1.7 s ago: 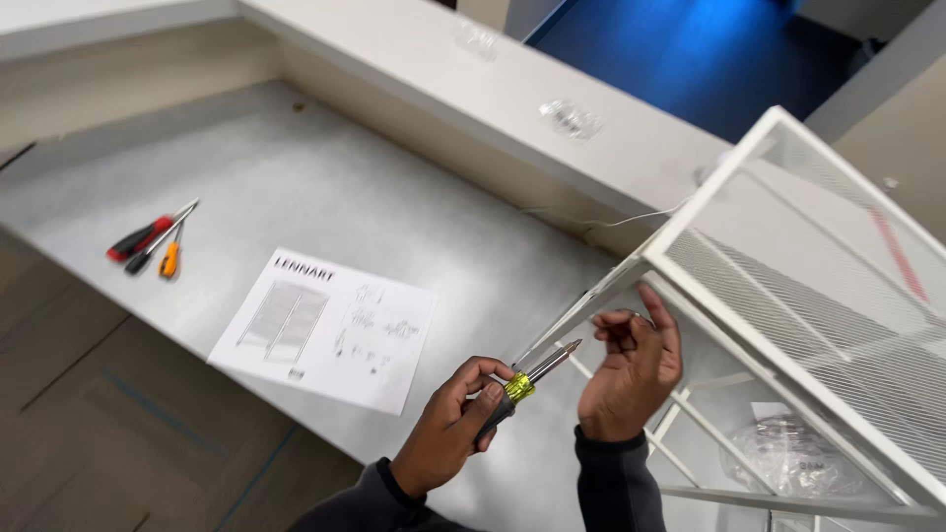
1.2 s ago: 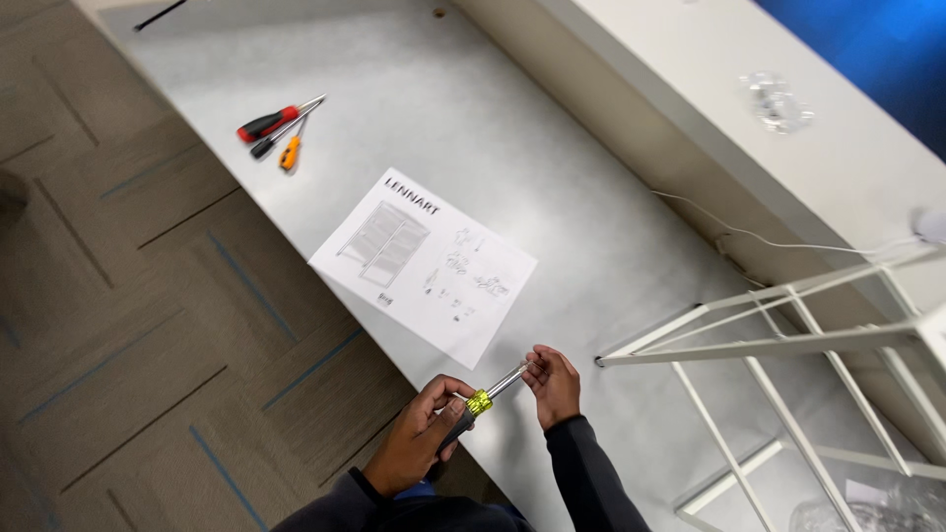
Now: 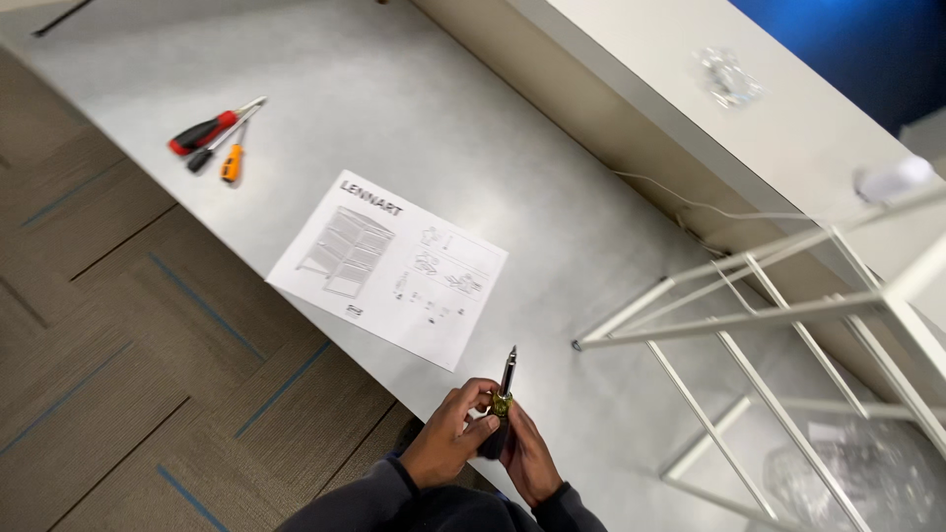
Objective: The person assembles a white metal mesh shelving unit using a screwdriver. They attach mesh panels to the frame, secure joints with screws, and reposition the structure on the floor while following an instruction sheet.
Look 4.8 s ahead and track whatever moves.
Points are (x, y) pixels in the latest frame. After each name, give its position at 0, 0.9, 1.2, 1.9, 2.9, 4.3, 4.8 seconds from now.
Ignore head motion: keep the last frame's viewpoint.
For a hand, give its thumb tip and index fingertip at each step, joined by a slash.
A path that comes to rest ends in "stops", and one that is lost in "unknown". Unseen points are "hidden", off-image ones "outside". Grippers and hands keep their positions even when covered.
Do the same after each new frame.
black and yellow-green screwdriver: (500, 405) outside outside outside outside outside outside
left hand: (496, 416)/(501, 397) outside outside outside outside outside outside
right hand: (510, 405)/(485, 395) outside outside outside outside outside outside

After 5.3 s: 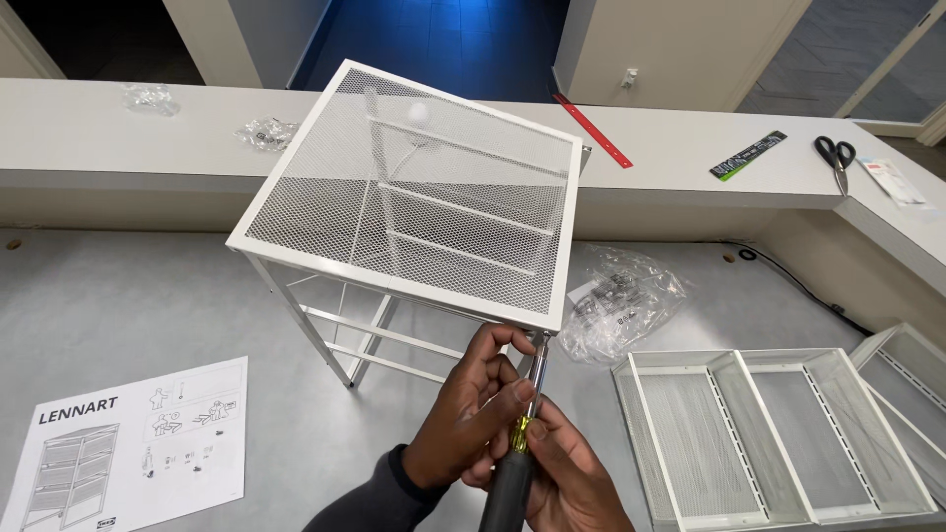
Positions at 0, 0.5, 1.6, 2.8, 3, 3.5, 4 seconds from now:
black and yellow-green screwdriver: (520, 437) (509, 427) (370, 497) (341, 485) (343, 481) (364, 457) (379, 443)
white mesh top panel: (429, 191) (429, 191) (400, 218) (379, 219) (379, 220) (383, 214) (368, 211)
white metal shelving frame: (420, 291) (420, 291) (399, 302) (383, 301) (383, 301) (385, 297) (375, 295)
small metal screw: (545, 334) (545, 334) (545, 334) (415, 383) (415, 383) (427, 372) (417, 363)
left hand: (531, 384)/(531, 356) (523, 487)/(488, 431) outside outside outside (351, 519)/(303, 506) (352, 495)/(340, 489)
right hand: (533, 426)/(504, 385) (501, 402)/(495, 395) (496, 372)/(467, 351) (450, 375)/(427, 358) (450, 374)/(426, 363) (458, 365)/(438, 345) (450, 351)/(463, 395)

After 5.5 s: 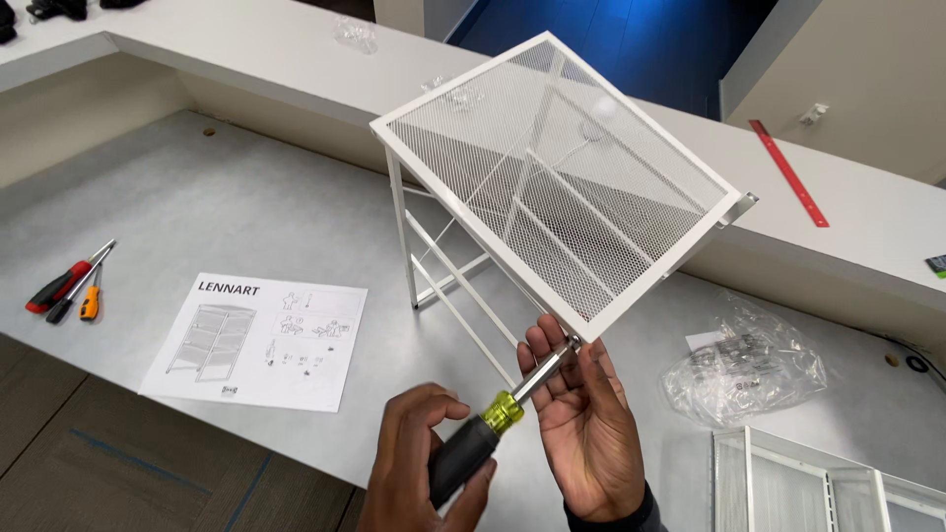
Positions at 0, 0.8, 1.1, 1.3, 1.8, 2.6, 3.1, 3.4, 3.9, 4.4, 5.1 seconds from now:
black and yellow-green screwdriver: (498, 415) (484, 394) (485, 394) (483, 394) (483, 399) stops
small metal screw: (573, 341) (561, 328) stops
left hand: (483, 468)/(467, 417) (471, 443)/(447, 405) (453, 454)/(443, 395) (449, 441)/(440, 411) (464, 456)/(444, 417) (459, 446)/(437, 400) (449, 442)/(435, 423) (446, 435)/(423, 413) (462, 460)/(440, 413) (460, 456)/(439, 425) (449, 443)/(435, 433)
right hand: (588, 350)/(575, 335) (576, 337)/(569, 328) (576, 336)/(572, 326) (575, 338)/(564, 324) (569, 336)/(564, 328) (569, 340)/(562, 323) stops

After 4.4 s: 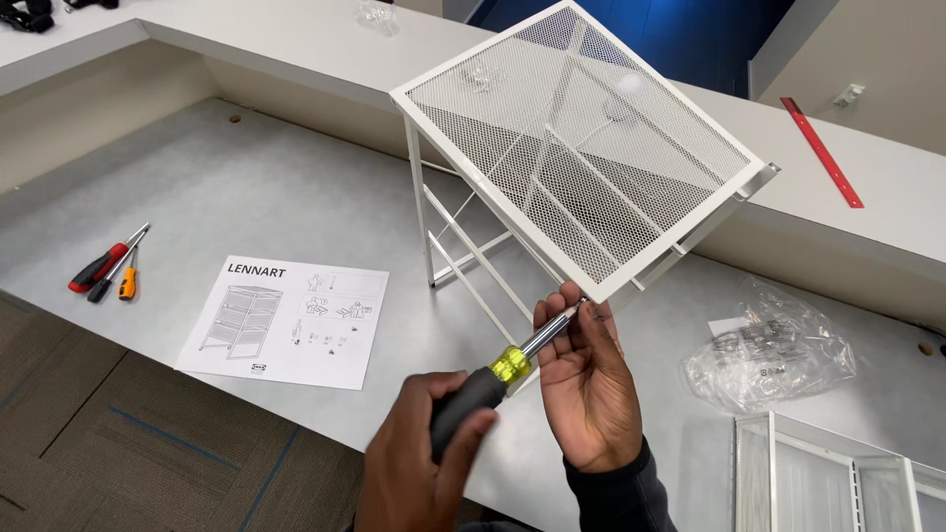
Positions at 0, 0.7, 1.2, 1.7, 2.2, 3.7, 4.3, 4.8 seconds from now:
left hand: (485, 414)/(464, 387) (475, 401)/(461, 394) (478, 408)/(466, 374) (474, 395)/(460, 363) (478, 406)/(459, 364) (476, 402)/(463, 369) (478, 401)/(461, 364) (485, 398)/(465, 348)

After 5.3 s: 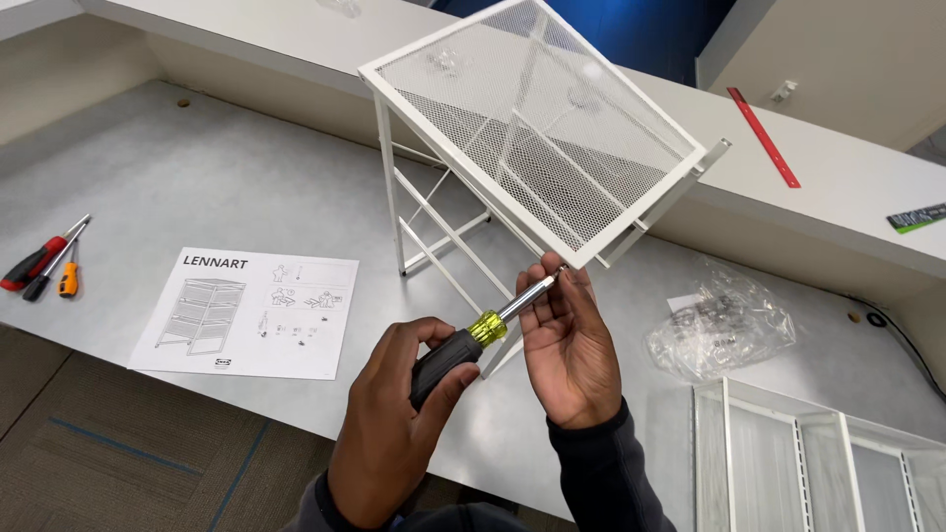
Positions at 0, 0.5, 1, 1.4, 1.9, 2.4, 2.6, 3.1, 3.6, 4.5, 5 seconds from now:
black and yellow-green screwdriver: (483, 331) (470, 340) (471, 345) (472, 343) (468, 351) (469, 358) (473, 381) (411, 379) (329, 442) (277, 475) (315, 426)
white mesh top panel: (538, 124) (533, 131) (534, 136) (532, 135) (528, 136) (526, 137) (520, 132) stops
white metal shelving frame: (506, 213) (502, 219) (505, 223) (504, 224) (500, 226) stops
small metal screw: (562, 269) (552, 277) (561, 284) (559, 282) (559, 285) (558, 291) (559, 292) (540, 349) (415, 348) hidden hidden
left hand: (466, 366)/(451, 335) (434, 350)/(444, 359) (449, 374)/(438, 350) (459, 386)/(437, 346) (448, 371)/(448, 347) (458, 396)/(451, 343) (456, 411)/(453, 365) (379, 387)/(391, 366) (290, 444)/(333, 436) (246, 480)/(284, 467) (290, 437)/(314, 424)
right hand: (562, 281)/(572, 272) (553, 288)/(563, 280) (561, 296)/(572, 287) (559, 295)/(570, 289) (553, 297)/(564, 291) (555, 302)/(568, 302) (557, 304)/(568, 296) (554, 339)/(554, 324) (419, 346)/(413, 340) (334, 335)/(334, 339) (340, 395)/(325, 402)

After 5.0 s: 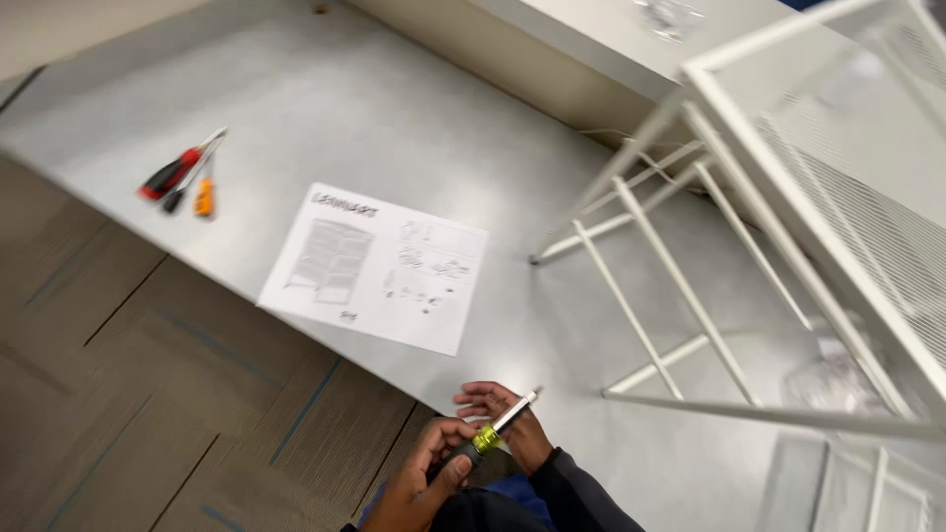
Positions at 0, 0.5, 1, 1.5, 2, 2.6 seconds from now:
black and yellow-green screwdriver: (483, 440) (636, 435) (689, 494) outside outside outside
white mesh top panel: (857, 148) (857, 148) (844, 161) outside outside outside
left hand: (464, 452)/(476, 434) (627, 406)/(619, 419) (841, 256)/(802, 261) outside outside outside
right hand: (486, 394)/(463, 391) (642, 424)/(618, 414) (707, 481)/(675, 470) outside outside outside

